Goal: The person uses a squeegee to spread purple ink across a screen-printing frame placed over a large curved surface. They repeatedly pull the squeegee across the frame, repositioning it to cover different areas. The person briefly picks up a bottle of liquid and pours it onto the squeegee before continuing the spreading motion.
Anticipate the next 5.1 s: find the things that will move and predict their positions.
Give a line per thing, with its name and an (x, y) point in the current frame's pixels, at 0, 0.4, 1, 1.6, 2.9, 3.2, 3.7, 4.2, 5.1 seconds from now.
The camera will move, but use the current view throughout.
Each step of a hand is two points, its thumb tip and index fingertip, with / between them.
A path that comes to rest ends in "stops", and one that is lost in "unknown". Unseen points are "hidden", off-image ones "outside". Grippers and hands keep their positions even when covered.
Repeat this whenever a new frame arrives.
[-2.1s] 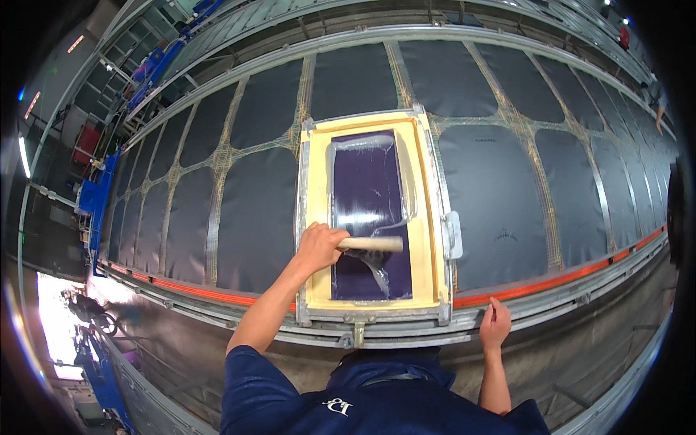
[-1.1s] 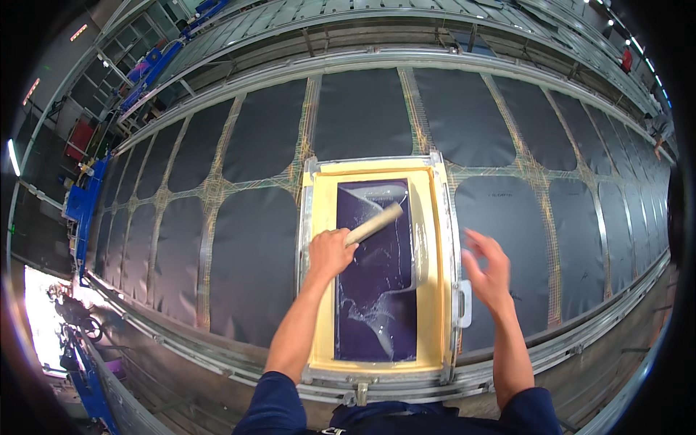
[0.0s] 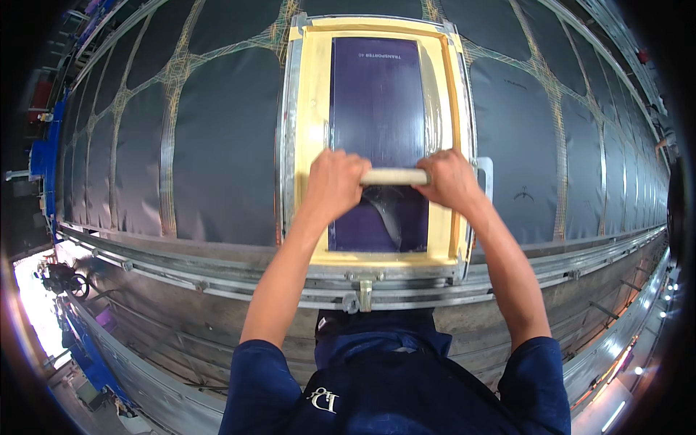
wooden-handled squeegee: (391, 179) (391, 202) (385, 31) (395, 204) (236, 251) (233, 256) (237, 101) (243, 43) (238, 223)
yellow screen-printing frame with purple mesh: (378, 144) (378, 144) (378, 144) (378, 144) (240, 135) (241, 139) (247, 144) stops
left hand: (355, 180)/(364, 173) (355, 198)/(361, 190) (362, 38)/(359, 28) (359, 205)/(364, 197) (218, 261)/(219, 249) (217, 260)/(217, 250) (214, 115)/(219, 102) (229, 55)/(225, 49) (217, 223)/(216, 215)
right hand: (419, 185)/(424, 174) (417, 203)/(424, 192) (410, 44)/(411, 34) (419, 209)/(424, 194) (337, 134)/(348, 139) (335, 138)/(345, 141) (330, 160)/(340, 160) (259, 48)/(270, 36) (261, 223)/(259, 210)

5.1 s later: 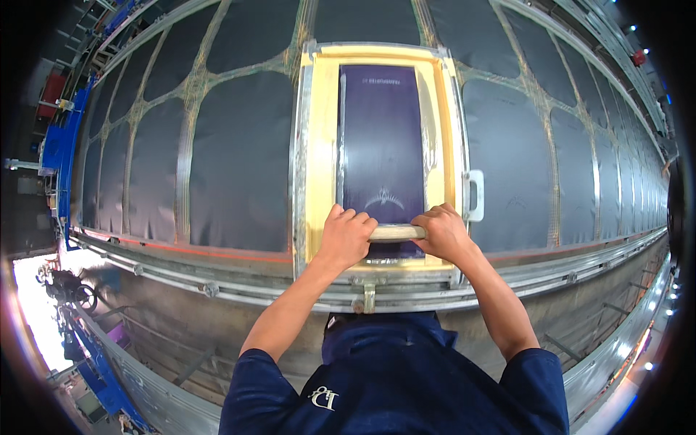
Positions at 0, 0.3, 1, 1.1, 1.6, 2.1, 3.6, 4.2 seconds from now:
wooden-handled squeegee: (391, 235) (389, 111) (388, 86) (389, 114) (390, 234) (382, 231) (250, 88) (248, 112)
yellow screen-printing frame with purple mesh: (381, 159) (381, 159) (381, 159) (381, 159) (381, 159) (383, 146) (254, 160) (254, 160)
left hand: (362, 236)/(367, 226) (366, 117)/(364, 108) (369, 94)/(364, 86) (370, 120)/(365, 114) (362, 240)/(368, 229) (346, 240)/(351, 229) (233, 94)/(232, 87) (232, 120)/(231, 115)
right hand: (416, 233)/(416, 221) (409, 120)/(412, 110) (406, 98)/(410, 87) (409, 125)/(414, 114) (442, 199)/(451, 184) (476, 152)/(478, 158) (268, 88)/(278, 65) (264, 116)/(273, 106)

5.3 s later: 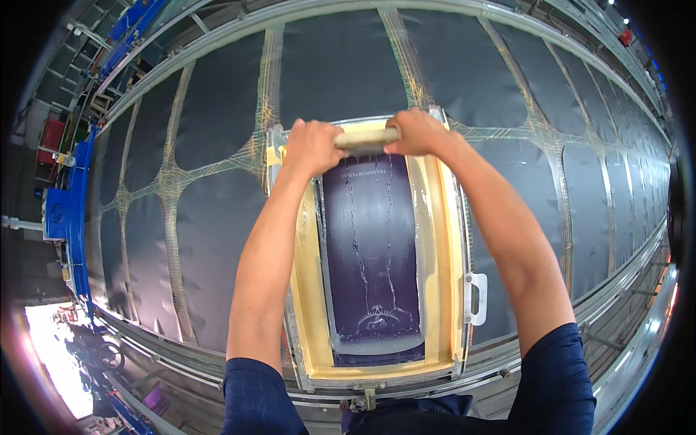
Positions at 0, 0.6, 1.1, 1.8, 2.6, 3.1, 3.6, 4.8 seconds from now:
wooden-handled squeegee: (363, 140) (375, 230) (388, 345) (314, 351) (241, 348) (214, 197) (216, 183) (223, 172)
yellow screen-printing frame with purple mesh: (370, 250) (370, 250) (370, 250) (309, 244) (241, 264) stops
left hand: (345, 154)/(337, 144) (354, 241)/(347, 238) (357, 353)/(360, 343) (294, 357)/(293, 348) (226, 350)/(224, 345) (206, 209)/(202, 199) (208, 197)/(201, 190) (212, 188)/(207, 174)
right hand: (389, 152)/(391, 135) (399, 238)/(400, 221) (428, 328)/(437, 306) (418, 257)/(424, 260) (320, 273)/(332, 275) (224, 213)/(231, 186) (233, 195)/(246, 180) (239, 184)/(250, 164)

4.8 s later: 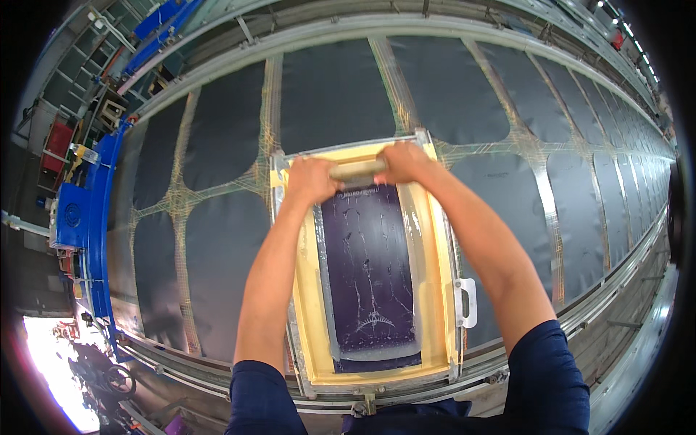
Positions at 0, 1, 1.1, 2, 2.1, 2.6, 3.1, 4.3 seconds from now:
wooden-handled squeegee: (356, 172) (385, 349) (384, 348) (253, 365) (253, 372) (243, 339) (221, 204) (236, 299)
yellow screen-printing frame with purple mesh: (368, 268) (368, 268) (368, 268) (247, 276) stops
left hand: (342, 188)/(333, 173) (357, 357)/(357, 349) (357, 358)/(357, 350) (237, 369)/(237, 362) (236, 376)/(236, 369) (226, 343)/(227, 338) (214, 213)/(209, 205) (222, 301)/(217, 295)
right hand: (377, 184)/(383, 166) (414, 333)/(419, 313) (430, 312)/(438, 295) (327, 279)/(336, 276) (318, 281)/(327, 278) (321, 291)/(329, 290) (230, 210)/(233, 185) (253, 306)/(258, 296)

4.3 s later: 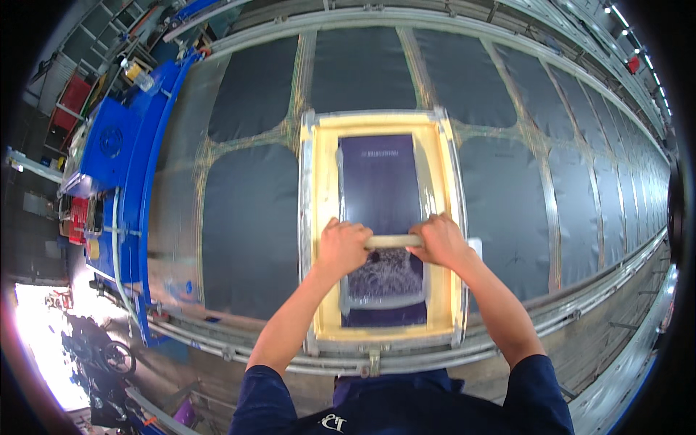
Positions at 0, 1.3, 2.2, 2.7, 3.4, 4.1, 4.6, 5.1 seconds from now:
wooden-handled squeegee: (389, 244) (394, 307) (306, 307) (251, 329) (259, 166) (255, 187) (256, 307) (259, 147)
yellow screen-printing frame with purple mesh: (381, 228) (381, 228) (309, 220) (260, 227) (265, 232) stops
left hand: (367, 248)/(363, 240) (368, 311)/(369, 305) (283, 312)/(286, 303) (233, 332)/(236, 324) (241, 177)/(241, 168) (242, 196)/(239, 190) (238, 305)/(239, 298) (245, 159)/(242, 152)
right hand: (410, 250)/(417, 238) (409, 311)/(416, 296) (400, 230)/(405, 230) (336, 233)/(343, 236) (271, 175)/(279, 153) (271, 195)/(277, 185) (274, 313)/(274, 300) (274, 157)/(280, 145)

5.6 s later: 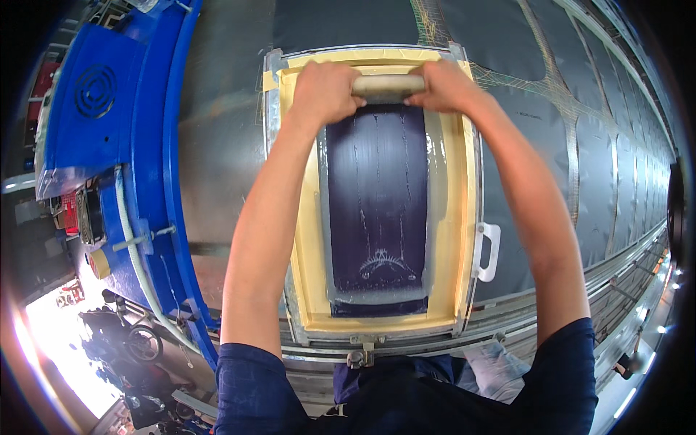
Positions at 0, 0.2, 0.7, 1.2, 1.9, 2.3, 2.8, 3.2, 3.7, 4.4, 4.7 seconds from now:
wooden-handled squeegee: (385, 87) (391, 168) (390, 288) (381, 325) (383, 121) (374, 73) (378, 309) (338, 272) (145, 379) (133, 384) (106, 358)
yellow screen-printing frame with purple mesh: (377, 191) (377, 191) (377, 191) (375, 200) (373, 192) (375, 192) (369, 190) (408, 164) (87, 289) (111, 342) (93, 317)
left hand: (362, 102)/(352, 88) (365, 182)/(356, 171) (363, 295)/(365, 280) (359, 332)/(367, 325) (345, 137)/(358, 119) (349, 85)/(344, 70) (357, 315)/(366, 304) (333, 287)/(328, 267) (158, 392)/(161, 366) (136, 392)/(140, 385) (108, 364)/(110, 358)
right hand: (410, 104)/(410, 87) (414, 181)/(417, 165) (419, 287)/(427, 257) (485, 197)/(483, 197) (490, 217)/(487, 220) (490, 219)/(488, 222) (487, 208)/(487, 200) (542, 180)/(545, 168) unknown

